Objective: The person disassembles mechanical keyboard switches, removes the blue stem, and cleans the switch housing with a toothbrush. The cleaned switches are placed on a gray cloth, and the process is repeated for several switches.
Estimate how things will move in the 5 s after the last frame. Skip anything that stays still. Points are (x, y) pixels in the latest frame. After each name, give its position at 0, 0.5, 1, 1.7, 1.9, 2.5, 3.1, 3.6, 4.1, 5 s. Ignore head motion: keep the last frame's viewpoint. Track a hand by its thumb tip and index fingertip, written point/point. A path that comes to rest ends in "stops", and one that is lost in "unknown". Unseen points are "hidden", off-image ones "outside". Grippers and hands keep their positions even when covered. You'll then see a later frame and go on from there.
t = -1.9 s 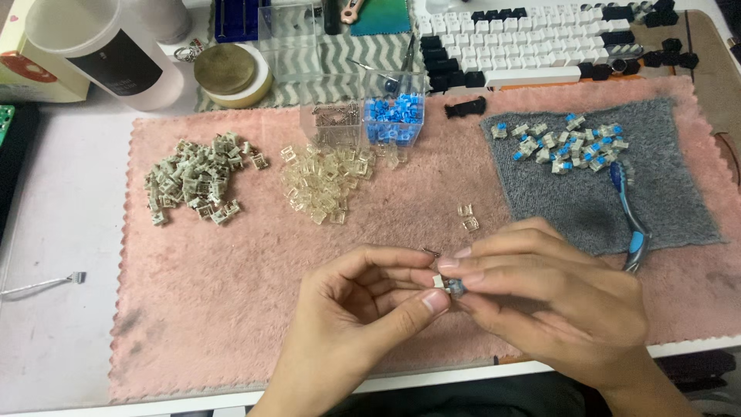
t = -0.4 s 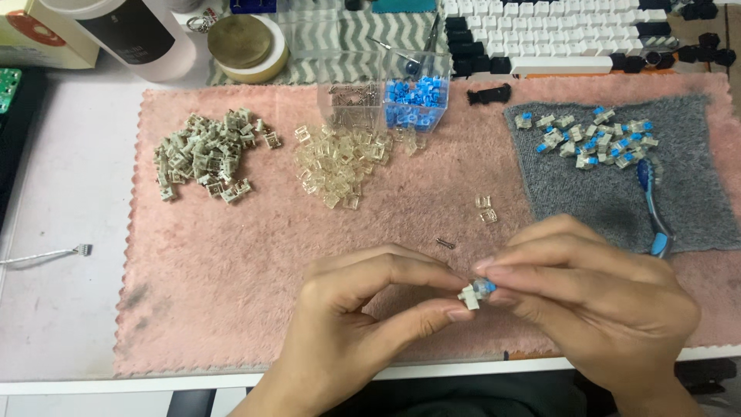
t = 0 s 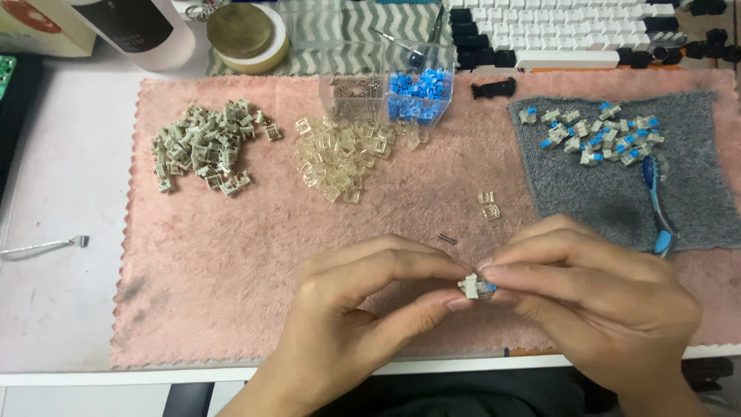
keyboard switch with blue stem: (476, 286) (469, 287) (472, 291) (482, 317) (478, 306) (473, 300) (460, 280) (465, 291) (477, 299) (645, 140)
left hand: (461, 303)/(464, 280) (453, 304)/(461, 283) (458, 308)/(460, 284) (465, 329)/(476, 310) (461, 321)/(471, 297) (462, 315)/(473, 292) (454, 301)/(424, 234) (449, 314)/(417, 258) (462, 320)/(432, 269) (449, 262)/(457, 257)
right hand: (490, 293)/(484, 275) (478, 291)/(480, 273) (486, 294)/(487, 275) (501, 317)/(491, 308) (492, 315)/(487, 290) (478, 314)/(482, 289) (495, 304)/(484, 275) (489, 303)/(482, 290) (481, 326)/(509, 292) (633, 150)/(647, 130)

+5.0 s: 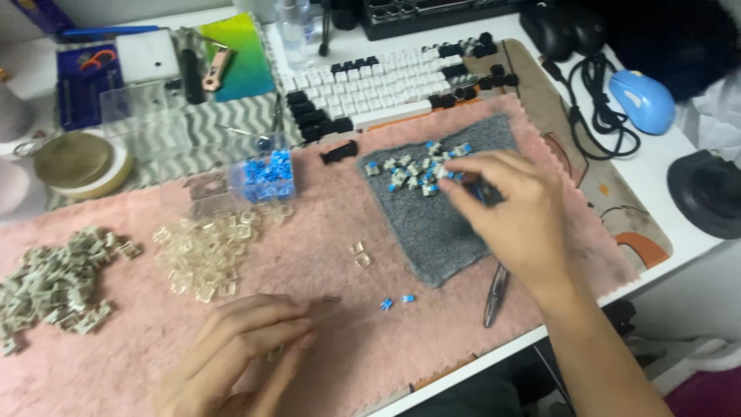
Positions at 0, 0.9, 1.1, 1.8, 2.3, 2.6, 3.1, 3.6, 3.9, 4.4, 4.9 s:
beige switch bottom housing: hidden (269, 356) (269, 358) (323, 342) stops
small metal spring: (330, 300) (330, 300) (330, 300) (327, 300) (330, 313) (325, 333) (321, 338) (323, 335) (331, 303) hidden hidden
small metal spring: (330, 298) (330, 298) (330, 298) (327, 299) (328, 313) (322, 333) (317, 340) (318, 337) (303, 336) hidden hidden
left hand: (309, 334)/(313, 328) (275, 391)/(268, 335) (280, 375)/(268, 354) (317, 362)/(296, 352) (277, 387)/(268, 341) (287, 381)/(290, 348) (294, 363)/(293, 350) (296, 364)/(294, 351) (285, 358)/(279, 357) (289, 347)/(288, 338) (296, 348)/(296, 333)
right hand: (442, 183)/(444, 166) (383, 287)/(379, 288) (380, 299)/(374, 295) (333, 316)/(314, 299) (347, 325)/(334, 314) (329, 339)/(332, 340) (326, 346)/(343, 346) (332, 343)/(347, 348) (343, 310)/(347, 318) (309, 347)/(297, 330) (359, 292)/(354, 287)

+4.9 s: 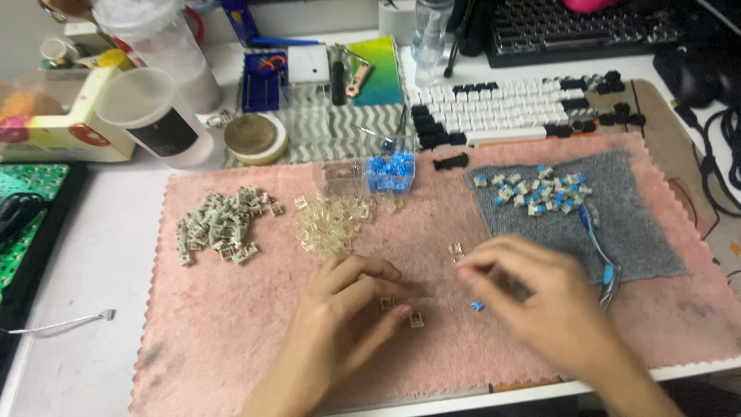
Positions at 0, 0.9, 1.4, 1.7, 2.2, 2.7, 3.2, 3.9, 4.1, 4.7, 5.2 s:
blue switch stem: (476, 306) (475, 290) (502, 311) (504, 316) (505, 321) (505, 314) (525, 304) (529, 316) (516, 326) (515, 323) (511, 345)
clear switch top housing: (459, 260) (459, 260) (459, 260) (459, 260) (459, 260) (459, 260) (465, 277) (476, 307) (487, 320) (483, 308) (505, 335)
small metal spring: hidden (524, 296) (510, 325) (511, 324) (510, 325) (514, 315) (533, 304) (536, 316) (525, 326) (524, 324) (521, 346)
left hand: (410, 308)/(411, 296) (482, 295)/(485, 292) (506, 322)/(492, 300) (508, 326)/(489, 286) (510, 329)/(494, 287) (484, 297)/(478, 275) (469, 275)/(463, 267) (492, 322)/(478, 294) (504, 334)/(479, 318) (490, 324)/(482, 305) (518, 349)/(482, 311)
right hand: (464, 280)/(458, 275) (545, 300)/(532, 299) (531, 328)/(524, 325) (530, 326)/(525, 325) (523, 326)/(518, 325) (534, 322)/(517, 315) (552, 312)/(536, 298) (552, 317)/(534, 323) (541, 330)/(526, 328) (543, 326)/(531, 328) (541, 344)/(525, 343)

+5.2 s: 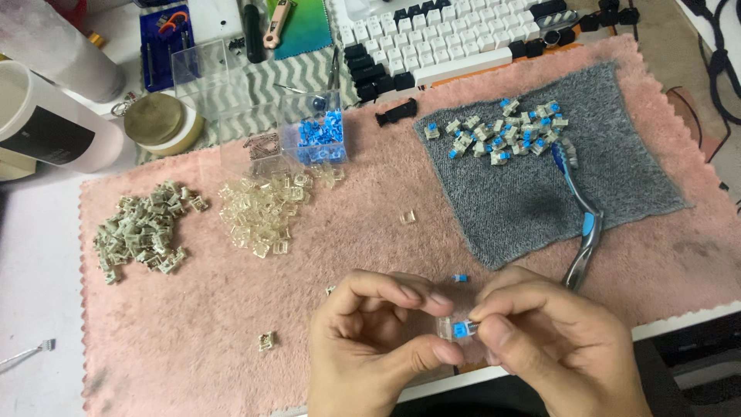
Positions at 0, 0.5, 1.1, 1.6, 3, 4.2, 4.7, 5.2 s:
beige switch bottom housing: (364, 307) (364, 307) (364, 307) (364, 307) (364, 307) (428, 310) (431, 322) (431, 327)
blue switch stem: (462, 330) (458, 330) (463, 330) (460, 333) (304, 329) (358, 348) (365, 352) (369, 358)
clear switch top housing: (445, 328) (455, 332) (455, 330) (463, 334) (304, 330) (360, 347) (366, 353) (371, 357)
small metal spring: (475, 328) (471, 329) hidden hidden hidden (373, 343) (377, 346) (391, 346)
left hand: (449, 353)/(409, 308) (457, 355)/(416, 312) (456, 348)/(420, 314) (463, 350)/(435, 320) (305, 349)/(296, 321) (374, 371)/(347, 333) (381, 372)/(355, 334) (384, 377)/(361, 338)
right hand: (491, 330)/(476, 328) (485, 327)/(476, 326) (487, 328)/(480, 331) (487, 326)/(481, 331) (350, 336)/(332, 317) (414, 342)/(405, 314) (423, 341)/(410, 323) (422, 350)/(412, 328)

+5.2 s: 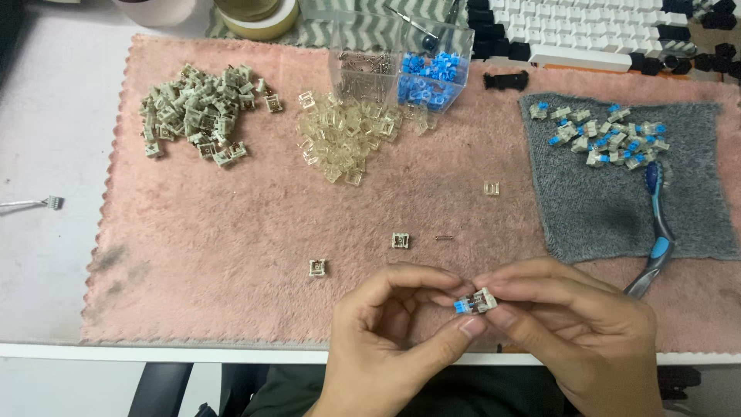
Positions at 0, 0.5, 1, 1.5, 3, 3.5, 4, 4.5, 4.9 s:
beige switch bottom housing: (484, 300) (490, 311) (500, 317) (514, 325) (520, 327) stops
blue switch stem: (462, 307) (473, 319) (483, 318) (503, 327) stops
clear switch top housing: (468, 306) (480, 316) (494, 317) (521, 324) stops
left hand: (477, 329)/(456, 285) (486, 336)/(474, 310) (492, 336)/(482, 291) (515, 342)/(487, 269) (520, 343)/(499, 271) (518, 342)/(500, 273) (516, 344)/(498, 272) (520, 342)/(503, 275) (522, 341)/(504, 280)
right hand: (495, 316)/(492, 293) (503, 320)/(495, 307) (511, 327)/(505, 310) (528, 329)/(536, 326) (525, 336)/(530, 322) (511, 339)/(524, 310) (519, 341)/(532, 319) stops

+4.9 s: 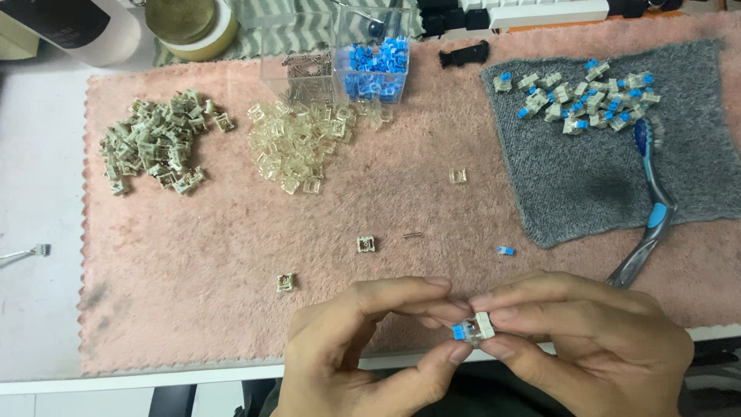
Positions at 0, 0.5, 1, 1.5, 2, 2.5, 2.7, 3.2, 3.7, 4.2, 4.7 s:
clear switch top housing: (469, 331) (472, 332) (470, 329) (471, 328) (478, 331) (461, 332) (446, 327) (414, 316) (436, 320) (441, 332) (452, 336)
left hand: (467, 349)/(442, 286) (470, 363)/(464, 332) (475, 344)/(461, 328) (472, 349)/(462, 339) (479, 348)/(477, 341) (456, 339)/(449, 313) (427, 333)/(426, 329) (418, 344)/(393, 286) (443, 350)/(421, 311) (447, 361)/(408, 278) (459, 365)/(415, 286)
right hand: (480, 337)/(494, 318) (480, 341)/(481, 314) (484, 343)/(485, 306) (484, 344)/(485, 310) (476, 347)/(477, 315) (483, 348)/(487, 315) (481, 343)/(486, 311) (480, 343)/(484, 313) (482, 351)/(484, 317) (479, 351)/(484, 324) (478, 337)/(490, 321)

